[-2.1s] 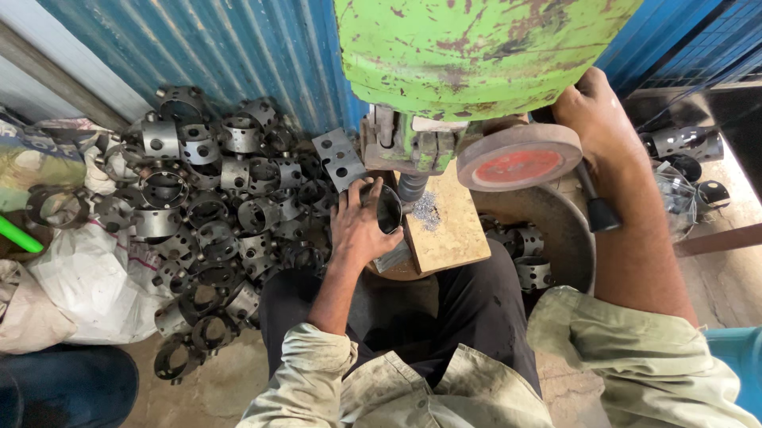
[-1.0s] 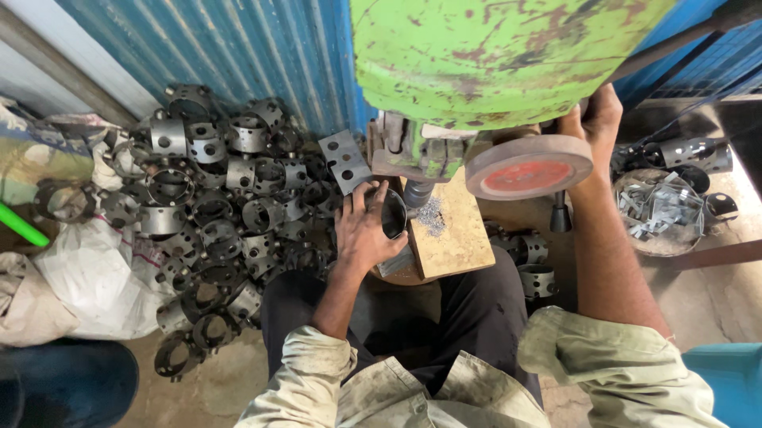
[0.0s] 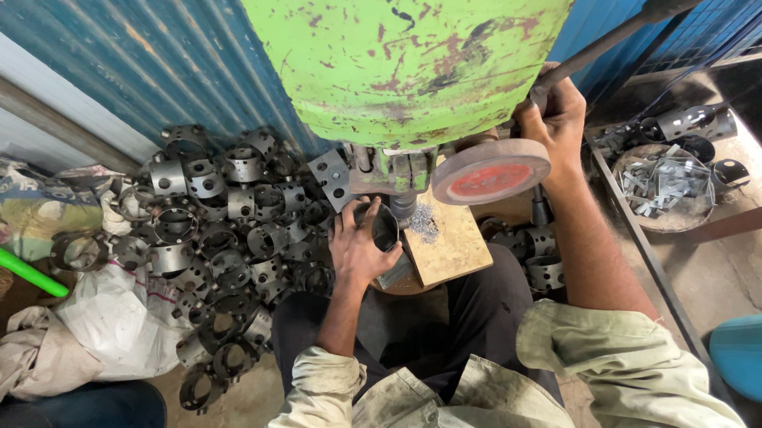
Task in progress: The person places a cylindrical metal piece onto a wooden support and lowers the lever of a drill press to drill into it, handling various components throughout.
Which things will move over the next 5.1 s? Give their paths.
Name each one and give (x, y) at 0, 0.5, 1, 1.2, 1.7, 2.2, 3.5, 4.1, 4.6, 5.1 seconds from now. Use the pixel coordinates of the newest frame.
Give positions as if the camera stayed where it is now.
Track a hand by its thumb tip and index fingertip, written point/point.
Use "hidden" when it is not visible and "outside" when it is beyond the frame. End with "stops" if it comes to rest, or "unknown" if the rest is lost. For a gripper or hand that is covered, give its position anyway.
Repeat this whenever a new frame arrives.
perforated cylindrical metal ring: (379, 227) (379, 227) (379, 227) (380, 226) (379, 226) (379, 225) (282, 276) hidden hidden hidden
drill press feed lever with black knobs: (538, 97) (539, 97) (539, 96) (539, 95) (540, 97) (540, 98) (552, 121) (539, 112) (551, 74) (535, 67)
left hand: (394, 246)/(377, 199) (395, 247)/(378, 199) (395, 246)/(377, 200) (396, 245)/(378, 200) (396, 245)/(379, 199) (395, 246)/(379, 198) (280, 306)/(281, 248) (429, 354)/(431, 339) (478, 271)/(479, 246) (474, 278)/(478, 250)
right hand: (524, 97)/(523, 79) (527, 95)/(525, 77) (526, 95)/(522, 79) (529, 102)/(525, 77) (527, 93)/(524, 79) (526, 95)/(525, 80) (530, 72)/(514, 65) (522, 60)/(506, 77) (530, 60)/(533, 78) (519, 62)/(523, 73)

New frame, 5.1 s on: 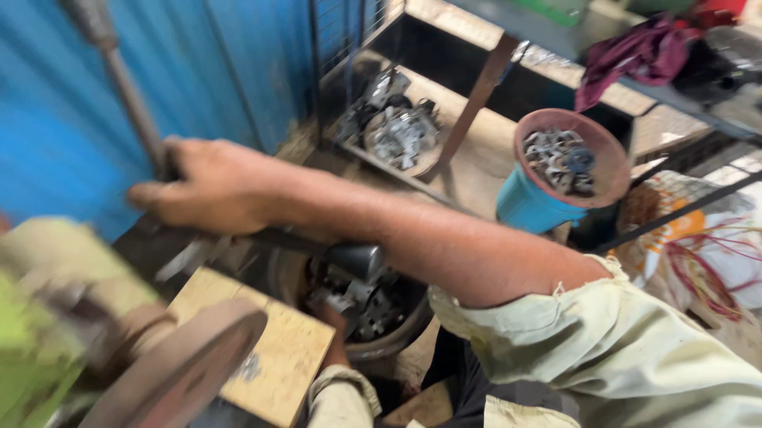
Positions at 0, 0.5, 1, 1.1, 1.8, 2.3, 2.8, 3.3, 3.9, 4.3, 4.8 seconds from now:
perforated cylindrical metal ring: hidden (364, 330) outside outside outside outside outside (186, 419) (182, 421) (185, 427) (195, 419)
drill press feed lever with black knobs: (170, 178) (163, 172) (166, 193) (174, 196) (213, 181) (243, 186) (211, 193) (188, 223) (166, 238) (181, 188) (192, 204)
left hand: (350, 319)/(333, 292) (371, 352)/(348, 317) outside outside outside outside (223, 411)/(150, 394) (222, 411)/(161, 393) (218, 415)/(156, 397) (222, 419)/(159, 401) (201, 410)/(135, 407)
right hand: (133, 198)/(172, 183) (110, 174)/(151, 158) (114, 186)/(130, 194) (114, 187)/(122, 197) (155, 178)/(130, 179) (204, 181)/(177, 175) (142, 180)/(143, 176) (98, 224)/(113, 195) (57, 243)/(80, 200) (122, 185)/(130, 159) (124, 187)/(117, 174)

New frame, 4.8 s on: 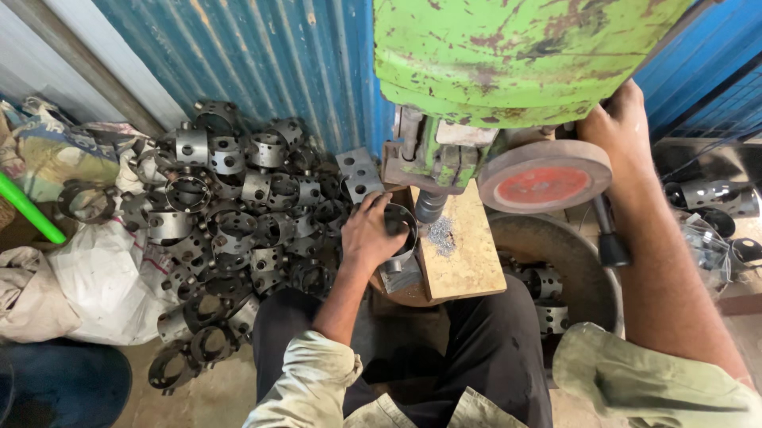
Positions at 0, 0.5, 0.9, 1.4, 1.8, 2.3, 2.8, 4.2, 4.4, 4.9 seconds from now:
drill press feed lever with black knobs: (585, 127) (583, 124) (584, 126) (590, 110) (598, 109) (593, 113) (586, 116) (598, 105) (596, 103) (592, 109)
left hand: (406, 231)/(384, 194) (401, 230)/(389, 192) (403, 227)/(389, 192) (402, 225)/(384, 196) (408, 217)/(397, 195) (417, 250)/(408, 197) (415, 252)/(406, 200) (414, 252)/(403, 192) stops
right hand: (577, 86)/(573, 77) (581, 84)/(571, 72) (575, 79)/(569, 74) (576, 89)/(586, 82) (595, 88)/(585, 91) (581, 88)/(572, 96) (585, 89)/(577, 93) (585, 98)/(584, 89) (585, 92)/(574, 85) (582, 99)/(578, 95)

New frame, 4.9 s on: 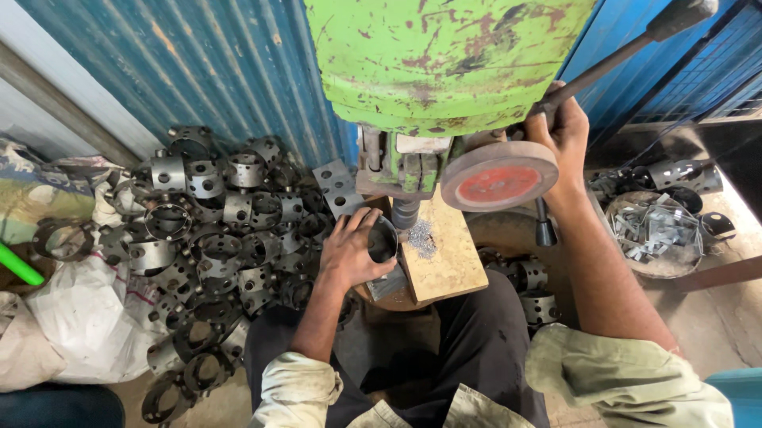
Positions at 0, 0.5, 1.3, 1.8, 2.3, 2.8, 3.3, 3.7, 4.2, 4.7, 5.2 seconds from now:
drill press feed lever with black knobs: (543, 111) (540, 110) (542, 107) (541, 105) (541, 107) (538, 108) (541, 109) (540, 105) (541, 109) (528, 120) (528, 117)
right hand: (532, 102)/(529, 98) (530, 102)/(527, 95) (526, 103)/(528, 91) (527, 100)/(522, 96) (528, 102)/(527, 93) (528, 102)/(525, 101) (528, 101)/(524, 97) (528, 99)/(522, 99) (529, 101)/(524, 99) (519, 82)/(522, 114) (521, 81)/(522, 108)

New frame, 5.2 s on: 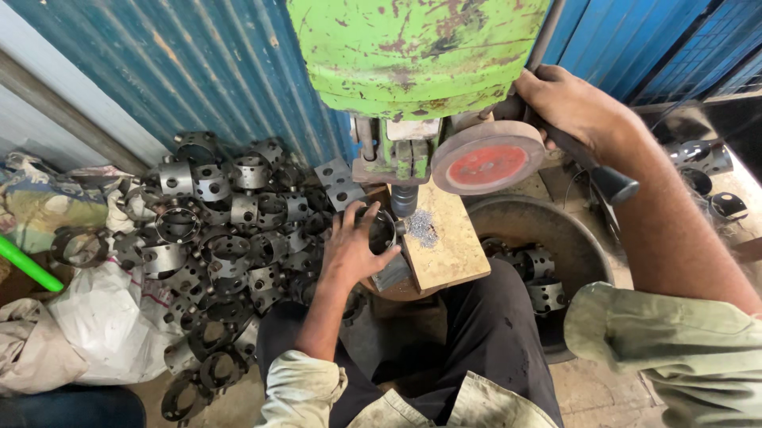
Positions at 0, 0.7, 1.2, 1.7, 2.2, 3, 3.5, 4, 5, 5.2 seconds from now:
drill press feed lever with black knobs: (523, 107) (528, 112) (538, 101) (536, 108) (532, 110) (543, 103) (541, 100) (532, 102) (536, 95) (536, 94)
right hand: (514, 71)/(517, 98) (514, 70)/(538, 73) (523, 82)/(528, 77) (522, 78)/(519, 83) (510, 101)/(512, 75) (530, 92)/(531, 82) (532, 88)/(532, 75) (521, 100)/(524, 74) (523, 92)/(526, 79) (517, 91)/(523, 78)

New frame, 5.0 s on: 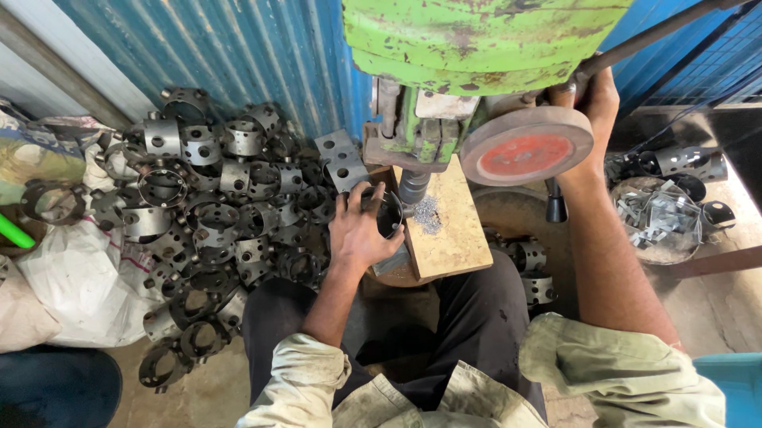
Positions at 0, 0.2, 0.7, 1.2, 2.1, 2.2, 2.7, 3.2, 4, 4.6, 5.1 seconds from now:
perforated cylindrical metal ring: (382, 213) (382, 213) (382, 214) (382, 214) (378, 225) (374, 230) (374, 215) (380, 212) stops
drill press feed lever with black knobs: (574, 81) (574, 80) (573, 80) (572, 80) (567, 98) (571, 97) (576, 96) (569, 97) (577, 84) stops
left hand: (397, 229)/(379, 186) (398, 230)/(379, 185) (397, 230)/(378, 186) (397, 230)/(379, 186) (405, 241)/(353, 197) (401, 247)/(344, 203) (395, 241)/(361, 182) (397, 237)/(372, 177) stops
right hand: (562, 75)/(563, 62) (554, 74)/(560, 60) (556, 74)/(561, 56) (558, 76)/(560, 66) (547, 62)/(540, 63) (551, 65)/(541, 63) (558, 66)/(546, 77) (558, 60)/(550, 64) (558, 71)/(563, 56) (562, 73)/(560, 58) (566, 70)/(567, 54)

